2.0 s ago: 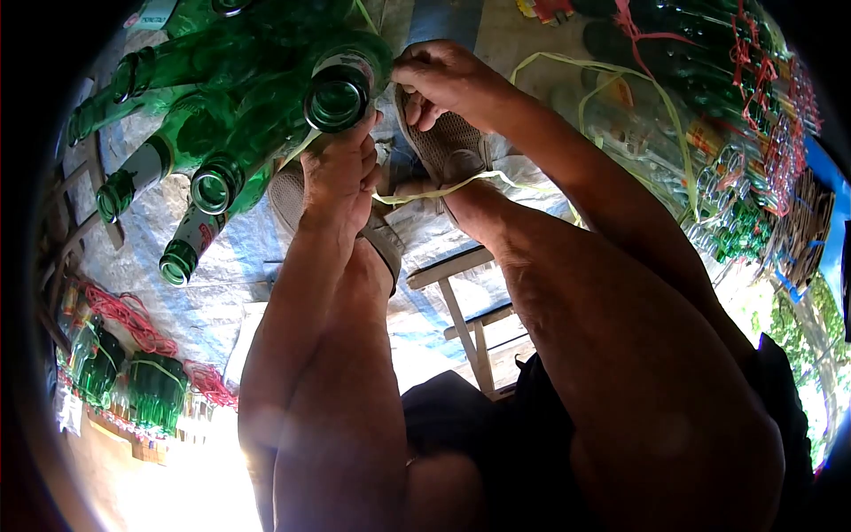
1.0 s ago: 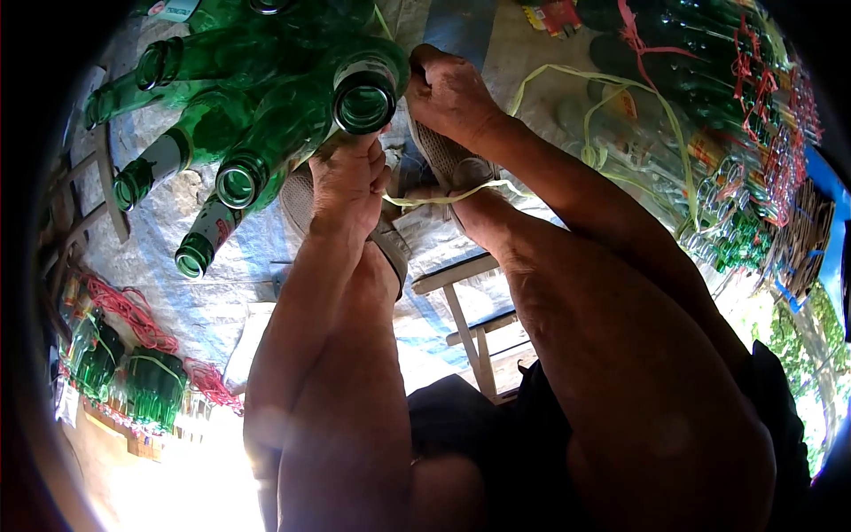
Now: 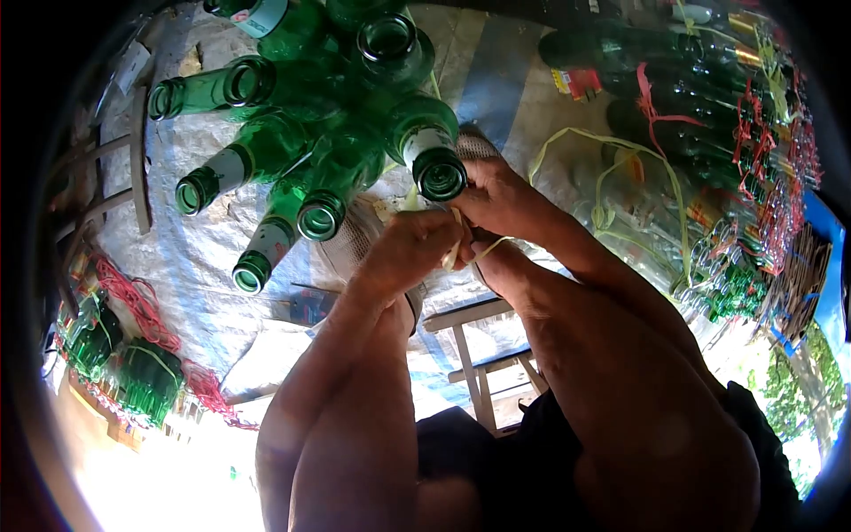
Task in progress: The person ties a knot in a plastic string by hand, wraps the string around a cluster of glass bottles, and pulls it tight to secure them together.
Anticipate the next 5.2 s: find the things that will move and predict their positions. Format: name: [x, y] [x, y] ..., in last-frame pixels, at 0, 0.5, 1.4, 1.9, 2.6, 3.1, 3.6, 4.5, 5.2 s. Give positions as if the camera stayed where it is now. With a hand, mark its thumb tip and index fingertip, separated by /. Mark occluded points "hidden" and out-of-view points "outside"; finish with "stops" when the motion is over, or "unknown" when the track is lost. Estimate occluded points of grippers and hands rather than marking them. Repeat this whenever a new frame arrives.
yellow-green plastic string: [459, 239] [473, 153] [513, 187] stops
cluster of green glass bottles: [326, 117] [326, 117] [326, 117] [327, 111] [339, 105] [334, 112] [339, 112] [325, 115] [320, 122]
left hand: [463, 231]/[469, 245] [438, 253]/[445, 232] [324, 298]/[237, 233] [360, 232]/[313, 169] [378, 220]/[338, 175] [380, 232]/[348, 181] [391, 238]/[355, 188] [388, 241]/[352, 186] [391, 236]/[365, 183]
right hand: [439, 191]/[452, 198] [487, 157]/[485, 156] unknown

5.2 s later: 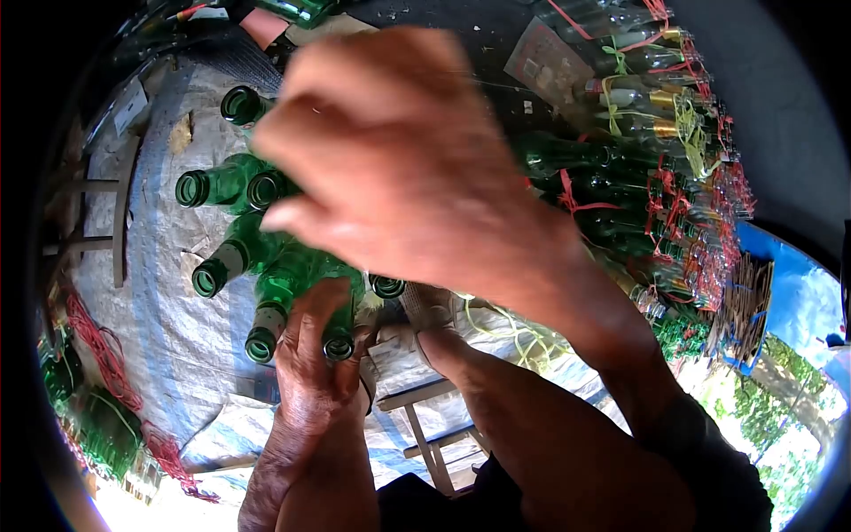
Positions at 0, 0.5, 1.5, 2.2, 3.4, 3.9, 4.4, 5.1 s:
yellow-green plastic string: [512, 326] [512, 326] [512, 326] [512, 326] [512, 326] [512, 326] [512, 326] [481, 243]
cluster of green glass bottles: [295, 223] [299, 223] [279, 227] [268, 215] [289, 198] [286, 207] [283, 216] [294, 229]
green glass bottle: [558, 153] [528, 155] [540, 223] [388, 333] [285, 271] [287, 262] stops
left hand: [359, 331]/[342, 291] [356, 332]/[340, 293] [357, 342]/[335, 302] [352, 342]/[336, 299] [357, 348]/[338, 310] [351, 352]/[333, 306] [357, 349]/[339, 303] [365, 333]/[343, 295]
right hand: [305, 177]/[321, 148] [565, 155]/[578, 145] [817, 378]/[821, 290] outside/[654, 391] [286, 300]/[292, 283] [286, 275]/[287, 272] [296, 298]/[264, 254] [412, 286]/[420, 280]

